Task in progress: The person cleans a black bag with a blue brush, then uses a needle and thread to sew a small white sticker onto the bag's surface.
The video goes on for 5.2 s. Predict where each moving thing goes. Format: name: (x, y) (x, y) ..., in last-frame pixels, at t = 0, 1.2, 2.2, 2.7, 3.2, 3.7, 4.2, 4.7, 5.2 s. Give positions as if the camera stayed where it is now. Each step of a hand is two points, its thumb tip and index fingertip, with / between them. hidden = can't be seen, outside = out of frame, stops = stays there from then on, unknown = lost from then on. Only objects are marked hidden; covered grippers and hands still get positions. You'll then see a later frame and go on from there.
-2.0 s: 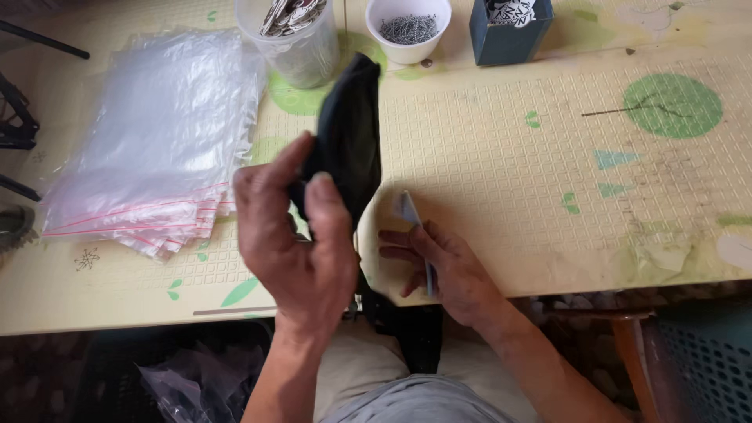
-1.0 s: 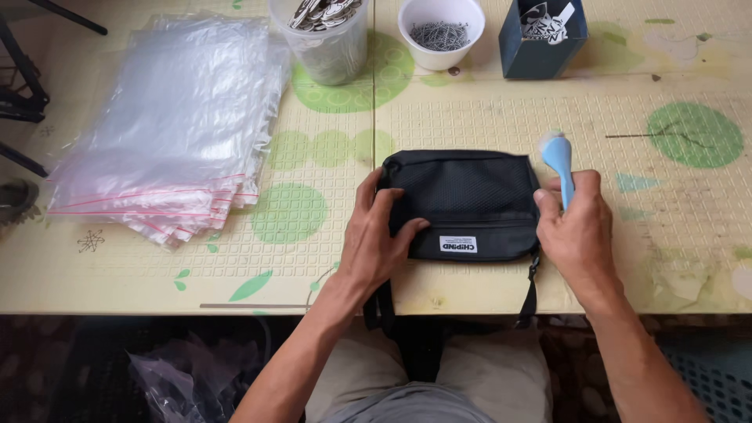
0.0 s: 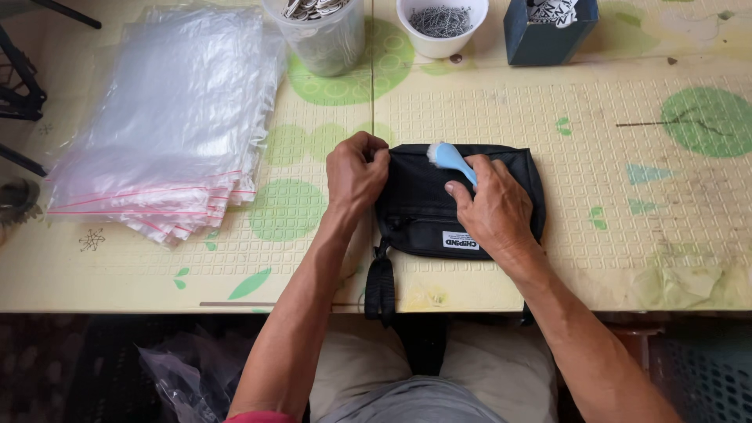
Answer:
blue brush: (461, 167) (431, 166) (413, 244) (415, 278) (527, 233) (411, 238) (549, 234) (443, 166) (481, 151)
right hand: (449, 184)/(467, 164) (431, 178)/(422, 155) (421, 242)/(395, 243) (417, 270)/(392, 275) (547, 238)/(524, 224) (426, 244)/(404, 228) (564, 254)/(549, 218) (453, 176)/(436, 158) (495, 166)/(479, 147)

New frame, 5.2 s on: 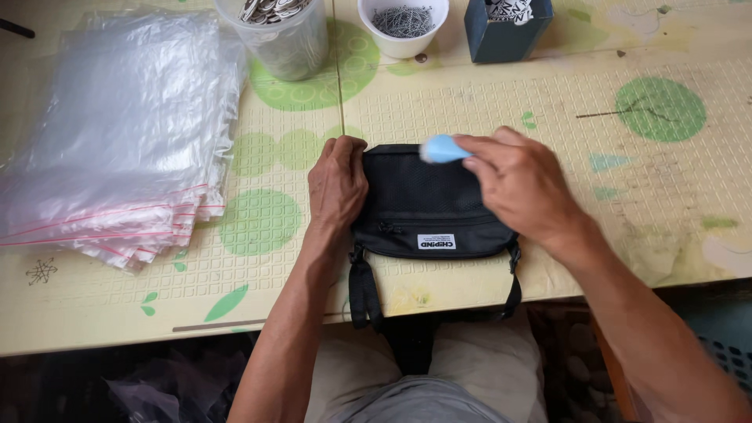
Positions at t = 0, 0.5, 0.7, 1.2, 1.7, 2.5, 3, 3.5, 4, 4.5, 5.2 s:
black shoulder bag: (435, 201) (432, 205) (434, 204) (435, 202) (438, 202) (442, 212) (437, 213) (446, 207) (442, 211) (442, 220) (440, 210)
blue brush: (456, 149) (399, 165) (412, 177) (466, 223) (519, 179) (477, 166) (408, 152) (503, 168) (450, 155) (384, 161) (367, 203)
left hand: (360, 147)/(362, 148) (359, 148)/(364, 143) (357, 149)/(367, 142) (389, 160)/(372, 153) (386, 158)/(371, 154) (378, 196)/(366, 162) (376, 198)/(367, 172) (356, 198)/(368, 168) (394, 208)/(390, 185) (393, 208)/(389, 185) (354, 160)/(389, 166)
right hand: (470, 164)/(454, 146) (408, 171)/(389, 159) (425, 175)/(404, 167) (477, 223)/(452, 219) (533, 185)/(510, 178) (486, 172)/(474, 161) (419, 162)/(406, 151) (505, 182)/(499, 152) (461, 164)/(443, 145) (394, 162)/(380, 155) (384, 207)/(374, 206)

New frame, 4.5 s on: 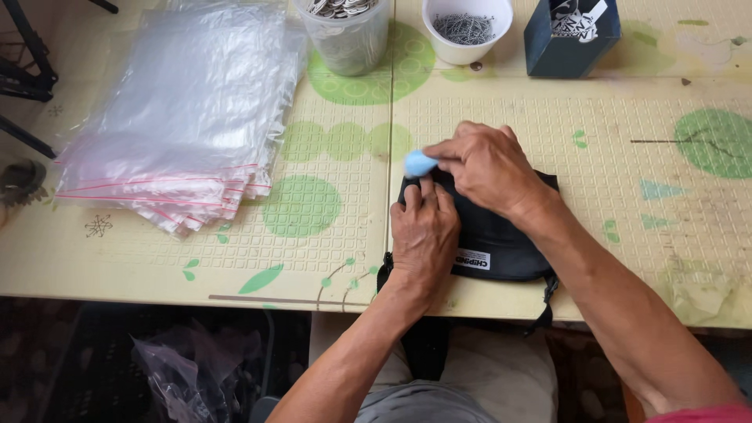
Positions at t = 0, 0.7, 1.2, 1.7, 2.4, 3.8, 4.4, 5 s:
black shoulder bag: (482, 226) (480, 216) (468, 209) (467, 210) (462, 210) (487, 203) stops
blue brush: (431, 161) (410, 200) (620, 163) (539, 156) (608, 260) (552, 269) (469, 277) (623, 294)
left hand: (434, 207)/(433, 185) (402, 156)/(434, 167) (404, 158)/(404, 142) (530, 183)/(508, 149) (520, 165)/(513, 162) (491, 219)/(480, 226) (496, 218)/(478, 228) (497, 229)/(491, 224)
right hand: (440, 163)/(428, 154) (427, 204)/(417, 203) (624, 176)/(613, 152) (545, 156)/(528, 151) (619, 278)/(596, 242) (559, 293)/(552, 259) (470, 291)/(461, 261) (628, 319)/(627, 277)

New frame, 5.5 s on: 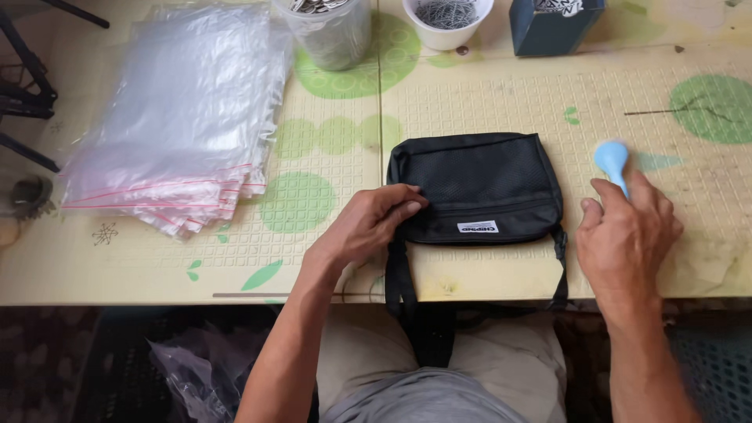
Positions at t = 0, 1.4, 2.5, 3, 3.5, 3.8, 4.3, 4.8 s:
blue brush: (617, 176) (613, 185) (613, 185) (567, 198) (417, 228) (429, 240) (423, 220) (414, 250)
left hand: (416, 206)/(426, 207) (387, 172)/(415, 217) (437, 222)/(422, 213) (415, 240)/(403, 198) (390, 231)/(391, 199) (390, 230)/(391, 201) (385, 230)/(391, 203) (374, 237)/(388, 204)
right hand: (589, 209)/(594, 185) (398, 230)/(393, 225) (589, 200)/(608, 192) (572, 212)/(577, 187) (439, 241)/(419, 230) (446, 252)/(427, 237) (443, 238)/(430, 214) (439, 266)/(418, 245)

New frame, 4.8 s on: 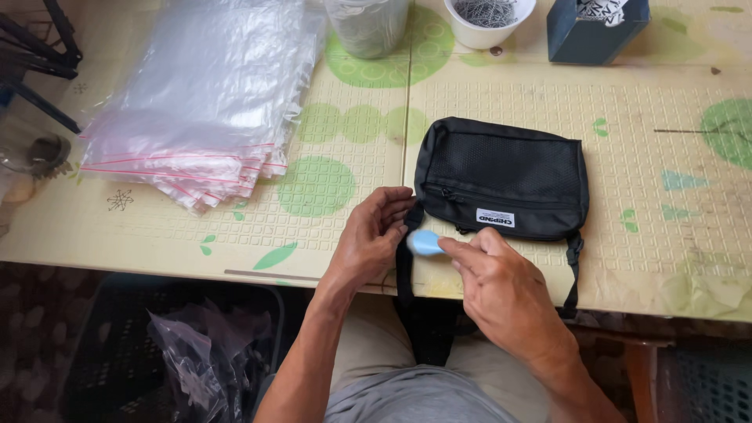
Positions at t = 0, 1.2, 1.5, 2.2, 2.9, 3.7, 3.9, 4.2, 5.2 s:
blue brush: (437, 244) (612, 255) (642, 223) (645, 234) (615, 229) (630, 255) (676, 238) (625, 220) (675, 249)
left hand: (394, 228)/(412, 196) (565, 240)/(576, 213) (566, 212)/(585, 189) (574, 223)/(588, 205) (565, 219)/(590, 200) (563, 221)/(585, 213) (567, 227)/(584, 216) (571, 228)/(586, 208) (575, 229)/(595, 203)
right hand: (459, 263)/(439, 240) (565, 274)/(627, 262) (631, 239)/(668, 236) (639, 243)/(644, 234) (612, 246)/(609, 238) (633, 268)/(629, 266) (673, 254)/(668, 244) (629, 228)/(625, 215) (668, 255)/(672, 242)

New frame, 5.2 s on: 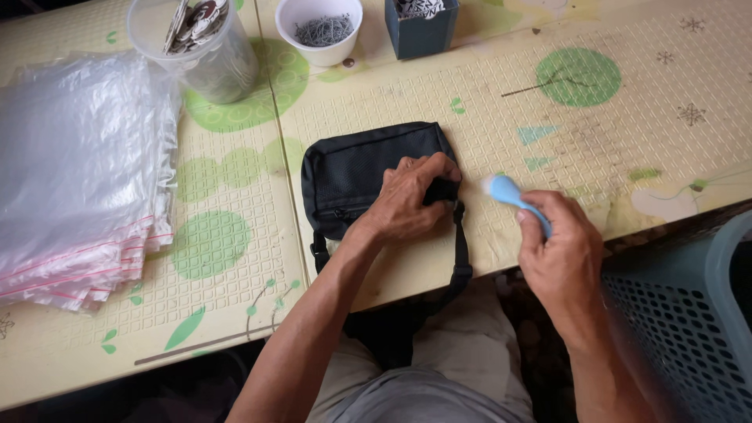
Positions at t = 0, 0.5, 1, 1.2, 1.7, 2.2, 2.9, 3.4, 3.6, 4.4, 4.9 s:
black shoulder bag: (377, 179) (381, 182) (381, 180) (381, 180) (381, 180) (373, 187) (362, 189) (369, 186) stops
blue brush: (522, 203) (506, 208) (503, 202) (499, 204) (499, 204) (473, 222) (381, 210) (380, 209) (381, 209) (364, 196) (368, 196)
left hand: (447, 210)/(454, 182) (455, 219)/(460, 191) (454, 213)/(463, 192) (455, 213)/(462, 192) (455, 212)/(463, 192) (367, 209)/(347, 176) (307, 258)/(301, 258) (332, 227)/(299, 207) (344, 210)/(298, 171) (352, 204)/(326, 185) (352, 205)/(330, 187)
right hand: (523, 209)/(521, 197) (509, 213)/(502, 194) (511, 210)/(496, 193) (507, 209)/(493, 194) (508, 210)/(496, 198) (474, 227)/(473, 206) (384, 222)/(377, 199) (384, 223)/(377, 200) (385, 224)/(378, 199) (371, 201)/(358, 186) (376, 200)/(358, 187)

